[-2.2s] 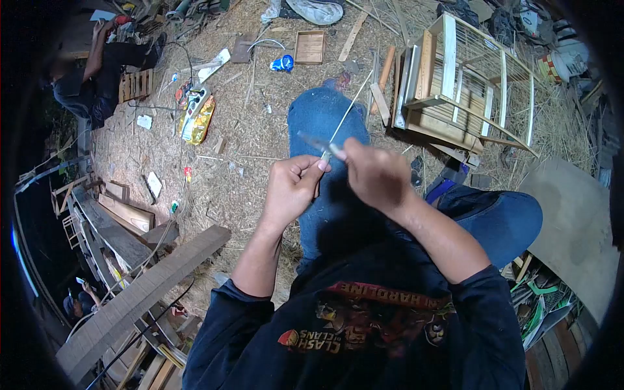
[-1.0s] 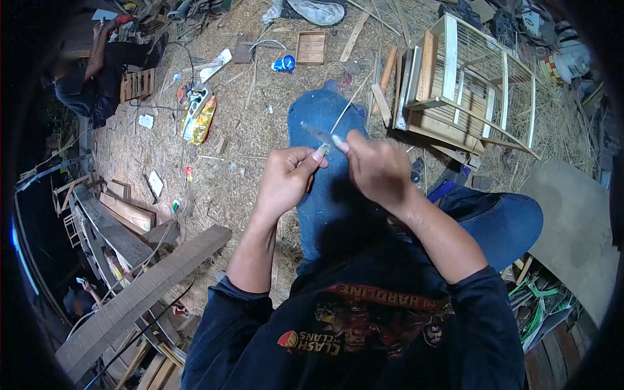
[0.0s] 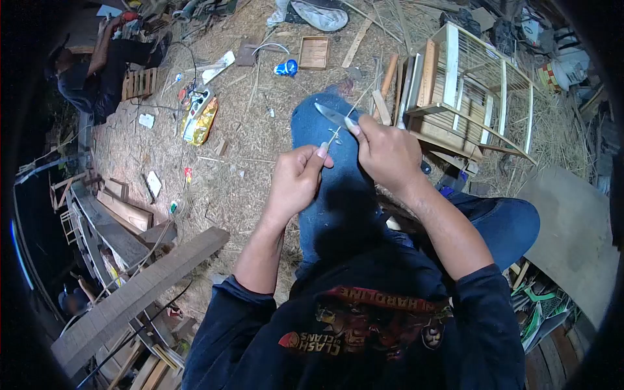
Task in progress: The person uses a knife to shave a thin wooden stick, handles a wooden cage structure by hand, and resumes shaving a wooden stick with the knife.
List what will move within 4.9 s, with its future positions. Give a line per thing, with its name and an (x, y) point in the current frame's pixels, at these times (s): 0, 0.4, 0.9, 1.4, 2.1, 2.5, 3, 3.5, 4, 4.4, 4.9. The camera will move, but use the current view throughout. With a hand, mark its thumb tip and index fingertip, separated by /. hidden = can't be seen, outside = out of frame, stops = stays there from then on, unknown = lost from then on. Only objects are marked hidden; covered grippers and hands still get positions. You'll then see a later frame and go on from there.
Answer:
knife with black handle: (343, 122) (349, 116) (346, 121) (342, 128) (342, 123) (345, 123) (335, 138) (345, 125) (338, 132) (340, 128) (346, 123)
right hand: (359, 128)/(367, 133) (366, 127)/(368, 129) (361, 130)/(369, 136) (360, 136)/(366, 141) (362, 131)/(365, 134) (363, 134)/(365, 136) (353, 146)/(359, 151) (358, 135)/(365, 140) (353, 144)/(359, 149) (354, 135)/(362, 141) (357, 131)/(366, 137)

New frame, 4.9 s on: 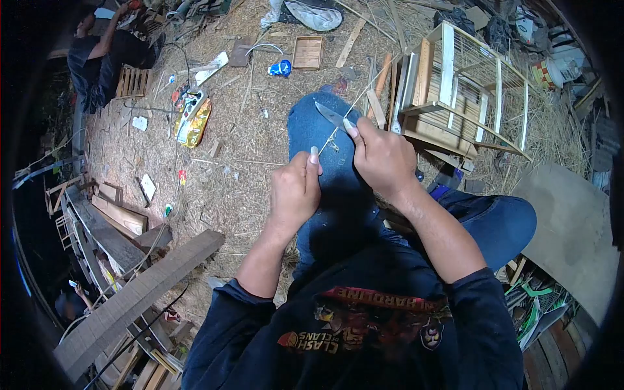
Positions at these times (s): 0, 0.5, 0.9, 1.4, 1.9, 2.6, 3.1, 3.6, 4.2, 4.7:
knife with black handle: (342, 123) (328, 143) (338, 132) (338, 132) (329, 147) (339, 138) (336, 141) (338, 143) (332, 154) (335, 151)
left hand: (315, 152)/(316, 170) (317, 156)/(315, 170) (320, 158)/(315, 173) (321, 159)/(317, 171) (321, 161)/(313, 174) (376, 105)/(355, 107) (371, 97)/(353, 108) (370, 98)/(352, 105) stops
right hand: (354, 131)/(363, 136) (345, 151)/(352, 154) (357, 142)/(364, 143) (357, 144)/(362, 148) (350, 155)/(353, 155) (359, 149)/(363, 148) (354, 147)/(360, 148) (352, 155)/(360, 158) (347, 161)/(355, 166) (350, 158)/(358, 163)

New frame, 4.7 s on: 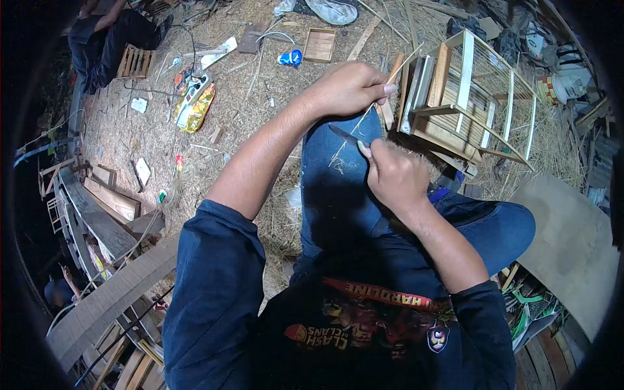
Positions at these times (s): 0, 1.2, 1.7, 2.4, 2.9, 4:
knife with black handle: (357, 142) (343, 171) (355, 174) (427, 131) (434, 151) (416, 161)
thin wooden stick: (371, 106) (374, 106) (370, 113) (384, 105) (393, 111) (384, 127)
left hand: (392, 92)/(374, 98) (393, 93)/(374, 95) (392, 97)/(373, 103) (395, 83)/(377, 108) (403, 87)/(383, 110) (379, 68)/(381, 84)
right hand: (371, 151)/(379, 157) (360, 176)/(368, 181) (367, 177)/(380, 177) (401, 136)/(403, 131) (416, 140)/(411, 153) (384, 169)/(388, 172)

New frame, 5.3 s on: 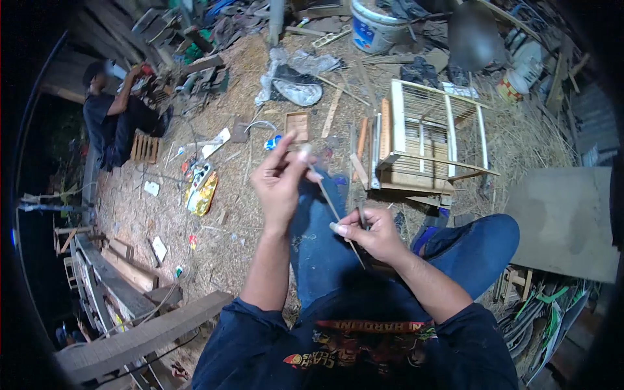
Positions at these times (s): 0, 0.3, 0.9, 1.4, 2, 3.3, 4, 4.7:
knife with black handle: (363, 216) (387, 208) (426, 163) (435, 182) (396, 93) (382, 99) stops
thin wooden stick: (330, 203) (361, 192) (424, 182) (448, 165) (493, 112) hidden hidden hidden
wooden birdcage frame: (432, 136) (432, 136) (432, 136) (432, 136) (424, 131) (409, 140) stops
left hand: (305, 155)/(294, 133) (350, 154)/(347, 139) (424, 177)/(427, 173) (443, 145)/(439, 145) (424, 118)/(398, 99) (393, 119)/(385, 102) stops
right hand: (338, 229)/(339, 229) (366, 221)/(365, 219) (433, 171)/(438, 156) (449, 172)/(451, 162) (494, 112)/(490, 105) (480, 132)/(480, 135) (481, 135)/(479, 136) (476, 132)/(475, 134)

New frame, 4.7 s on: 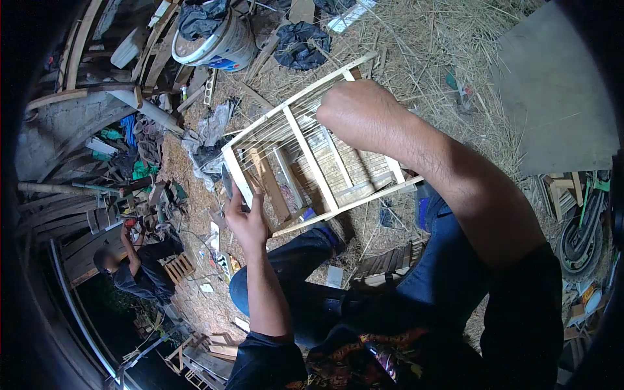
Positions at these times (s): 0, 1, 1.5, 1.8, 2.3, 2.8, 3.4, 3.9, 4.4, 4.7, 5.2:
thin wooden stick: hidden hidden hidden hidden hidden hidden hidden hidden (319, 115) (338, 111) (379, 105)
right hand: (342, 119)/(344, 123) (317, 133)/(322, 131) (320, 131)/(319, 126) (318, 126)/(320, 126) (314, 127)/(312, 124) (323, 119)/(322, 117) (318, 121)/(318, 118) (313, 127)/(316, 125) (337, 108)/(337, 109) (360, 104)/(357, 100) (395, 109)/(401, 101)

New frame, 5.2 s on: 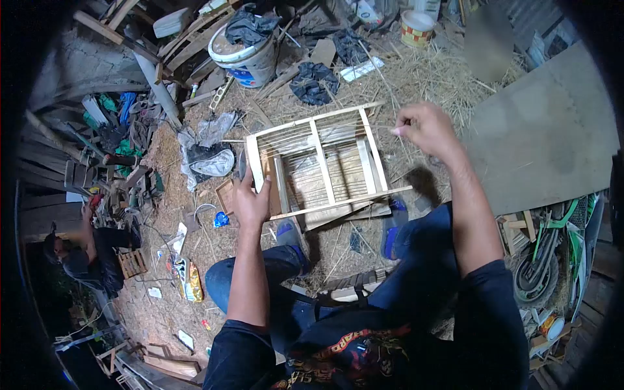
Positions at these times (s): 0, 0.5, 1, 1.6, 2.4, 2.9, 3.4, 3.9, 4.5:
knife with black handle: (243, 170) (209, 234) (190, 315) (213, 283) (218, 271) (231, 278) (230, 275) (234, 282) (233, 290)
thin wooden stick: (390, 128) (263, 245) (217, 329) (217, 317) (225, 296) (233, 292) (230, 289) stops
left hand: (268, 179)/(252, 164) (230, 242)/(232, 229) (203, 319)/(206, 319) (217, 315)/(220, 314) (226, 304)/(232, 303) (233, 301)/(239, 304) stops
right hand: (399, 132)/(403, 128) (261, 253)/(269, 249) (213, 321)/(214, 317) (200, 268)/(203, 274) (209, 273)/(215, 270) (234, 280)/(239, 276) (236, 278)/(241, 276) (241, 283)/(244, 283) (240, 287)/(243, 287)

